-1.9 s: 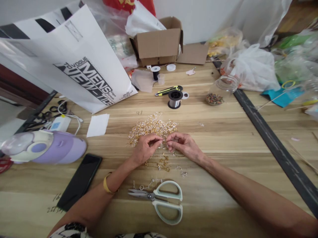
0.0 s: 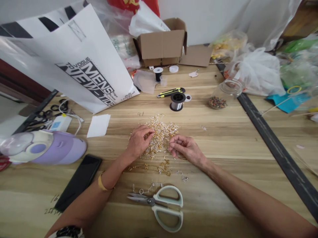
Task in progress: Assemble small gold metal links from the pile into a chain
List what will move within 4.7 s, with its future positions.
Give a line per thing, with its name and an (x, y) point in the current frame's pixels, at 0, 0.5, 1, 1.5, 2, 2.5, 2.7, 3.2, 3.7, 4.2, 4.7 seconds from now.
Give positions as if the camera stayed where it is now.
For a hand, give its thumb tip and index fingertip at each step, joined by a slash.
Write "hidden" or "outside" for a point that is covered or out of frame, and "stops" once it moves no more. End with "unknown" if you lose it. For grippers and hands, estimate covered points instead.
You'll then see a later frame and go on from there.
small gold link: hidden hidden hidden hidden (160, 139) (158, 138) (160, 139) (164, 144) stops
left hand: (153, 133)/(155, 134) (156, 140)/(157, 141) (152, 139)/(154, 141) (159, 136)/(155, 137) (160, 139)/(160, 141) (157, 137)/(157, 139) (159, 140)/(160, 141) (164, 145)/(165, 146) (165, 146)/(166, 148) stops
right hand: (170, 144)/(170, 144) (170, 145)/(171, 146) (170, 145)/(170, 146) (169, 145)/(170, 147) (169, 146)/(170, 147) (170, 146)/(170, 147) (169, 145)/(171, 148) (168, 147)/(171, 150) stops

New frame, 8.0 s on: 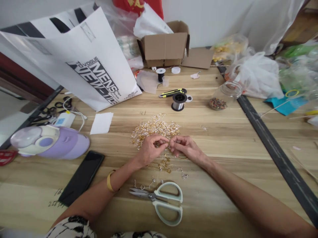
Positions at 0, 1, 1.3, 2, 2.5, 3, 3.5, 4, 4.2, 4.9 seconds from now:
left hand: (167, 145)/(169, 144) (166, 145)/(169, 144) (166, 145)/(169, 144) (167, 145)/(170, 144) (168, 146)/(169, 141) (170, 147)/(170, 144) (168, 145)/(169, 147) (168, 145)/(168, 147) (168, 145)/(168, 149) (171, 154)/(170, 156)

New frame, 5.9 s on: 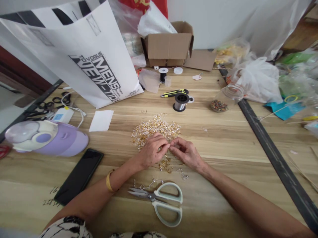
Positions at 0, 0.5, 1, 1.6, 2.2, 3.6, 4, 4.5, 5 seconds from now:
left hand: (169, 144)/(167, 151) (165, 137)/(164, 140) (164, 136)/(163, 137) (162, 135)/(164, 135) (159, 133)/(160, 135) (158, 133)/(158, 136) (157, 133)/(158, 134) (158, 132)/(158, 131) (158, 132)/(158, 131)
right hand: (170, 148)/(170, 149) (172, 145)/(172, 147) stops

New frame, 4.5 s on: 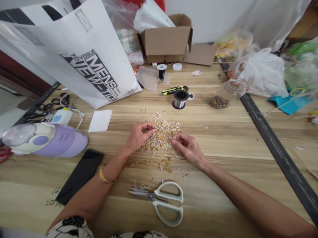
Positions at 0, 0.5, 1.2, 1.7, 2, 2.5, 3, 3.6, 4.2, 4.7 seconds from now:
left hand: (156, 131)/(157, 130) (157, 131)/(157, 130) (157, 135)/(158, 137) (156, 137)/(157, 136) (156, 137)/(157, 139) (159, 137)/(160, 137) (158, 133)/(158, 135) (157, 136)/(160, 136) (161, 138)/(161, 140) (162, 137)/(162, 138)

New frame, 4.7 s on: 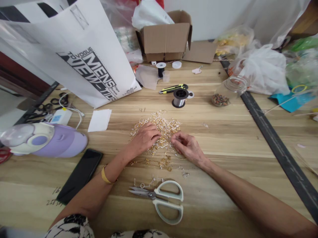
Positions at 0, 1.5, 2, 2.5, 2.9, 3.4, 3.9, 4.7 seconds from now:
small gold link: (161, 136) (166, 139) (168, 137) (169, 137) (169, 137) (169, 137) (171, 137) hidden
left hand: (161, 136)/(161, 137) (165, 140)/(165, 141) (165, 141)/(169, 137) (165, 141)/(169, 138) (165, 141)/(169, 138) (166, 141)/(170, 138) (166, 143)/(172, 139) (168, 145)/(175, 134)

